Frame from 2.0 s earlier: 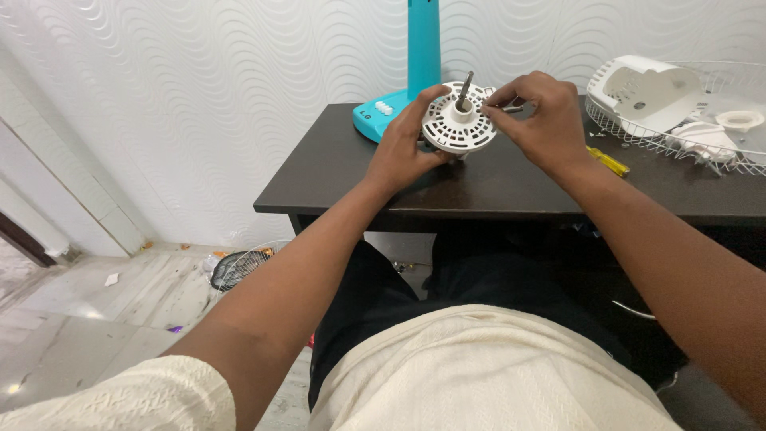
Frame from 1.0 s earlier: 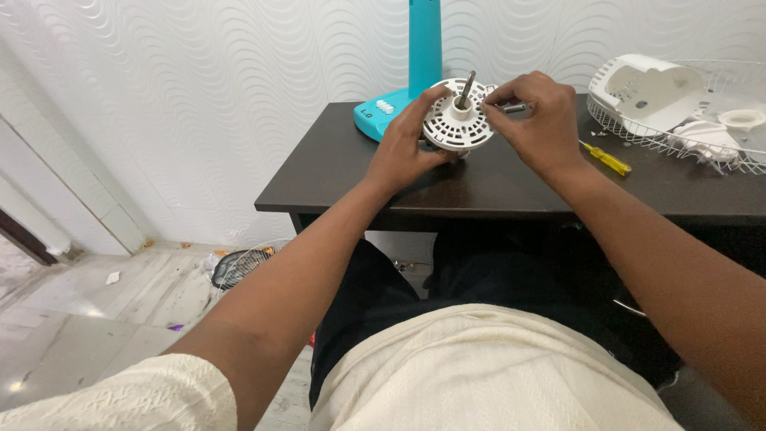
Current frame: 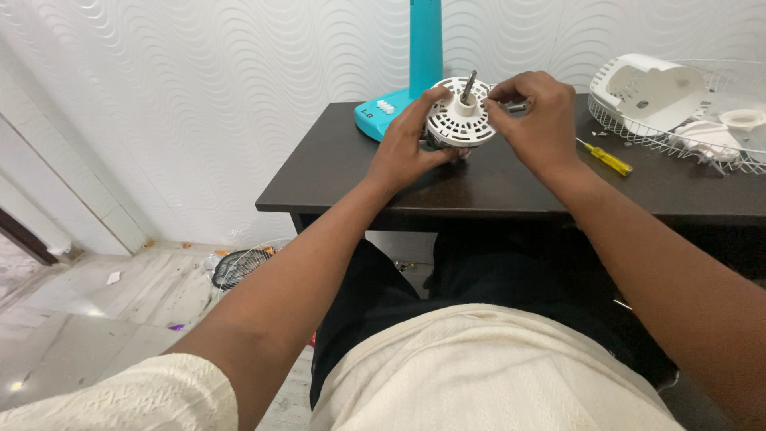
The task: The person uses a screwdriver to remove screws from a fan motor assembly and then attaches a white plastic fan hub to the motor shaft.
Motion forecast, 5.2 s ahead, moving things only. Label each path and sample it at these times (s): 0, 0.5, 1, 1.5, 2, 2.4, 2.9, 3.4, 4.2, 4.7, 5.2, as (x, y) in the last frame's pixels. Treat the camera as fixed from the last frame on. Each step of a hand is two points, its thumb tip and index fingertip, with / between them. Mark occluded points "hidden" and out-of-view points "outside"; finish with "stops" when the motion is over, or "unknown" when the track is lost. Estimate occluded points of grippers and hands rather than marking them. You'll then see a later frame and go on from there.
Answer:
small metal screw: (485, 102) (485, 50) (476, 87) (468, 69) (459, 47) (448, 91) (492, 103) (490, 109) (491, 95) (479, 100) (481, 95)
right hand: (489, 102)/(493, 96) (489, 57)/(496, 51) (484, 91)/(489, 84) (474, 92)/(477, 85) (467, 50)/(458, 39) (450, 95)/(450, 83) (494, 109)/(498, 105) (493, 113)/(494, 104) (495, 104)/(493, 94) (483, 105)/(484, 96) (486, 99)/(486, 88)

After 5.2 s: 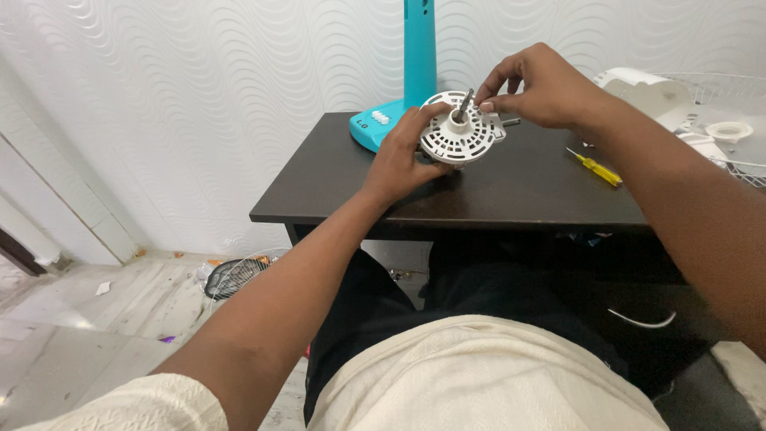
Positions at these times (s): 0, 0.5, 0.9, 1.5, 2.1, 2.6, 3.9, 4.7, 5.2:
yellow-handled screwdriver: (596, 168) (596, 168) (596, 168) (596, 168) (596, 168) (596, 168) (596, 168) (558, 86) (514, 96)
left hand: (459, 168)/(450, 106) (457, 168)/(452, 104) (457, 168)/(451, 106) (460, 165)/(447, 107) (462, 163)/(446, 95) stops
right hand: (483, 112)/(482, 101) (478, 118)/(480, 112) (476, 121)/(483, 114) (477, 124)/(480, 110) (483, 121)/(481, 113) (481, 116)/(483, 108) (567, 153)/(586, 146) (542, 98)/(541, 80) (515, 103)/(503, 92)

